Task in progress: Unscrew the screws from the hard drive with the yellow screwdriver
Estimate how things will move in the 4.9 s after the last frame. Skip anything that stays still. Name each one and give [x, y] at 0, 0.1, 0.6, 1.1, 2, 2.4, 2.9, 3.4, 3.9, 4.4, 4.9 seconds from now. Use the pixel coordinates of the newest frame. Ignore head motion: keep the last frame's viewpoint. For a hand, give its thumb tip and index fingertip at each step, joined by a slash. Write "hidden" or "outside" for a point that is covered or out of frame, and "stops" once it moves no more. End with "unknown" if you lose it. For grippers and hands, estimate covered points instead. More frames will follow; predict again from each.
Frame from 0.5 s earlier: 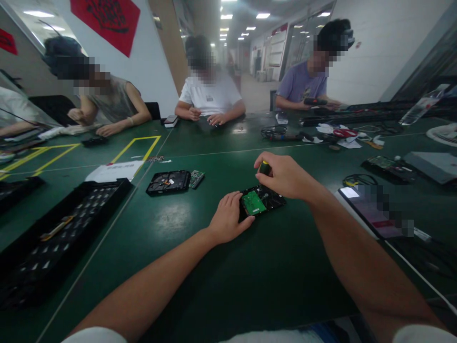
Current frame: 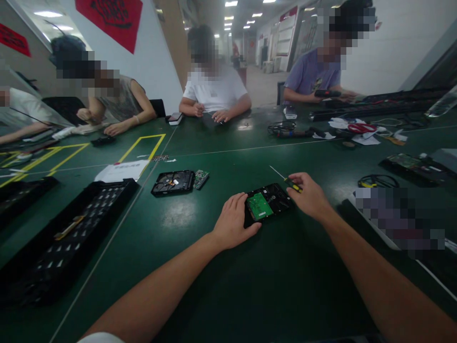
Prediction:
yellow and black screwdriver: [291, 184] [293, 183] [294, 185] [296, 187] [291, 184] [297, 182] [299, 162] [296, 178] [288, 180] stops
left hand: [260, 224]/[252, 195] [259, 223]/[251, 194] [258, 221]/[250, 192] [258, 221]/[251, 189] [260, 223]/[253, 194] [260, 223]/[253, 195] [259, 223]/[251, 195] [259, 223]/[252, 198] [258, 225]/[255, 202] stops
right hand: [289, 187]/[290, 177] [290, 187]/[289, 179] [289, 187]/[290, 180] [292, 187]/[292, 177] [290, 187]/[292, 180] [293, 182]/[294, 177] [291, 163]/[312, 149] [288, 179]/[302, 161] [278, 185]/[291, 168] stops

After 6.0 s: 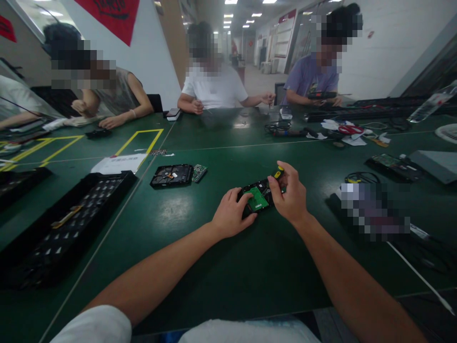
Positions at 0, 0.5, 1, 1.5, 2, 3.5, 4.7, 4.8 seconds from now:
right hand: [270, 179]/[277, 162] [268, 180]/[274, 163] [267, 181]/[273, 163] [270, 181]/[272, 161] [269, 180]/[270, 160] [275, 170]/[275, 160] [272, 178]/[271, 166] [275, 178]/[273, 163]

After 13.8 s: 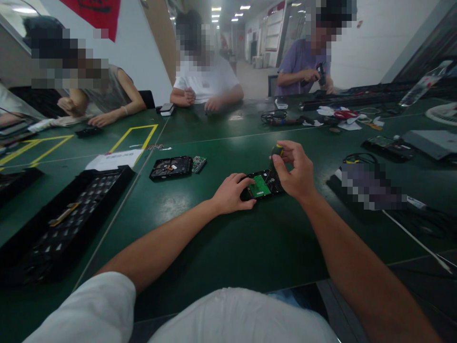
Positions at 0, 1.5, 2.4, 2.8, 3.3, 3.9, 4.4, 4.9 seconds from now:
left hand: [255, 202]/[255, 183] [251, 184]/[250, 178] stops

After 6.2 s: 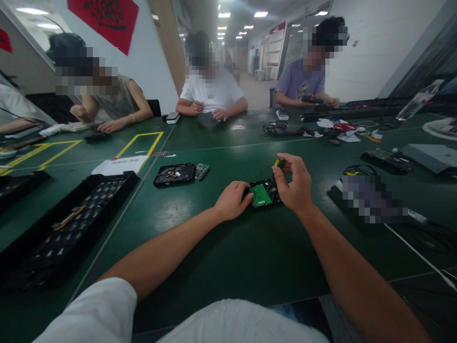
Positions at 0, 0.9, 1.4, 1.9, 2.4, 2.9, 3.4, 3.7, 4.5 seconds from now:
yellow and black screwdriver: [278, 165] [275, 161] [270, 167] [269, 172] [274, 172] [267, 169] stops
left hand: [253, 194]/[252, 187] [253, 194]/[253, 186] [253, 194]/[254, 185] [252, 192]/[253, 186] [258, 212]/[258, 189] [253, 211]/[253, 192] stops
right hand: [276, 168]/[277, 155] [270, 162]/[271, 155] [262, 160]/[264, 162] [262, 164]/[269, 164] [274, 162]/[274, 162] [265, 161]/[265, 162] [262, 162]/[261, 166] [273, 164]/[269, 166] [266, 167]/[265, 168]

